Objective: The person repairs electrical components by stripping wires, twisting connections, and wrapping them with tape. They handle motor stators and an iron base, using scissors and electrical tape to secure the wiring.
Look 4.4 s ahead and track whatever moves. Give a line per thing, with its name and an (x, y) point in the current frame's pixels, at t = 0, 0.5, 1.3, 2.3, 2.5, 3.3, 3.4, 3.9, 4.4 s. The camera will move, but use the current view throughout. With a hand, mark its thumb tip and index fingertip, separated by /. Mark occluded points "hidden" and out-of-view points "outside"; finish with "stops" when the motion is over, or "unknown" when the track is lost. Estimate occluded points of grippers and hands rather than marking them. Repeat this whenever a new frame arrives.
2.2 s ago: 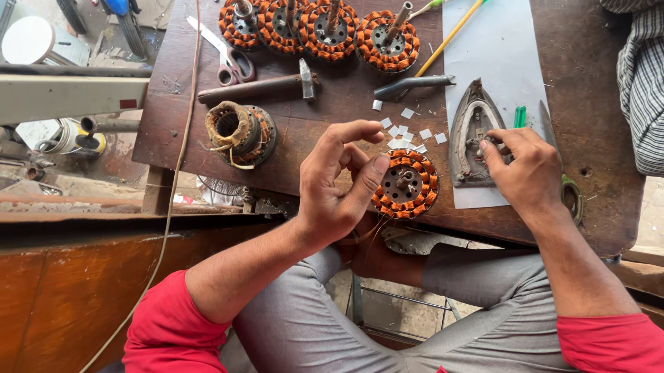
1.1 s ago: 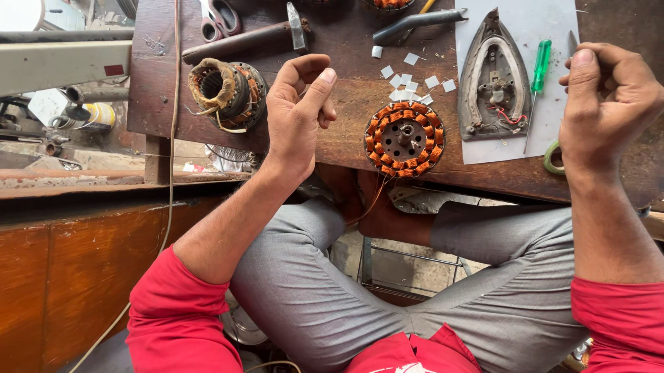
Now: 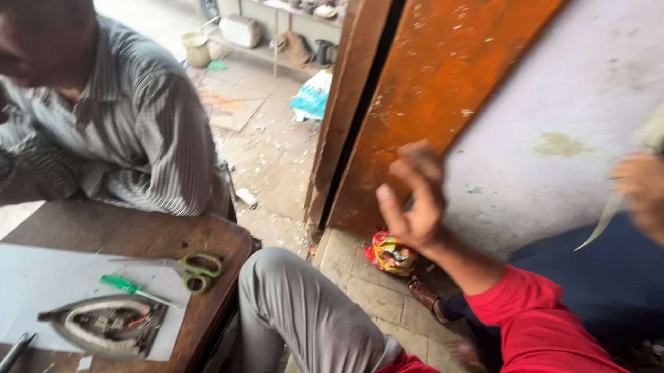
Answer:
green-handled scissors: (178, 267) (178, 267) hidden (200, 237) (193, 290) outside outside outside outside
long cream insulation sleeve: hidden hidden (90, 182) outside outside outside outside outside outside
right hand: (385, 188)/(397, 168) (534, 145)/(610, 142) (192, 300)/(188, 306) (224, 239)/(206, 208) (220, 296)/(194, 266) outside outside outside outside

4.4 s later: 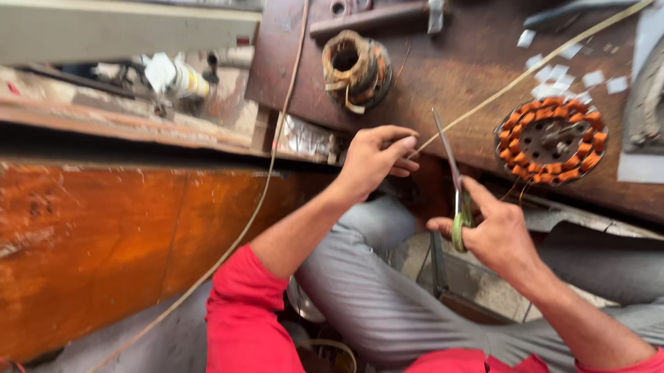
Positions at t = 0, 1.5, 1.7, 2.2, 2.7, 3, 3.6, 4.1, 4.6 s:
green-handled scissors: (458, 186) (473, 236) (479, 244) (469, 234) (455, 220) (456, 224) (482, 235) (460, 214) (640, 236)
long cream insulation sleeve: (529, 73) (515, 132) (512, 125) (517, 116) (512, 127) (514, 113) (518, 115) (536, 109) (563, 68)
left hand: (410, 140)/(417, 137) (423, 162)/(427, 162) (431, 168)/(434, 169) (431, 180)/(437, 180) (426, 186)/(430, 187) (423, 185)/(426, 187) (436, 172)/(441, 173) (431, 183)/(434, 182) (470, 118)/(471, 110)
right hand: (433, 228)/(461, 181) (467, 274)/(461, 240) (476, 286)/(471, 250) (455, 264)/(462, 232) (455, 254)/(448, 223) (454, 264)/(450, 227) (465, 268)/(479, 232) (458, 252)/(453, 220) (570, 250)/(624, 185)

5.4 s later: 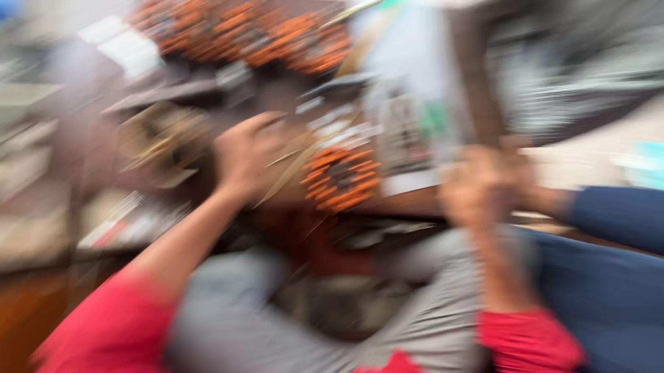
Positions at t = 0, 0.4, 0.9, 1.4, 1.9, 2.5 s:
green-handled scissors: (438, 166) (453, 148) stops
short cream sleeve piece: hidden (370, 182) (447, 172) (413, 198) (380, 222) (401, 199)
left hand: (288, 125)/(281, 112) (358, 189)/(354, 136) (290, 161)/(279, 155) (341, 237)/(339, 264) (360, 230)/(364, 203) (373, 218)/(372, 214)
right hand: (458, 159)/(465, 148) (381, 195)/(367, 173) (438, 172)/(438, 165) (348, 224)/(338, 211) (370, 220)/(374, 215) (406, 200)/(399, 200)

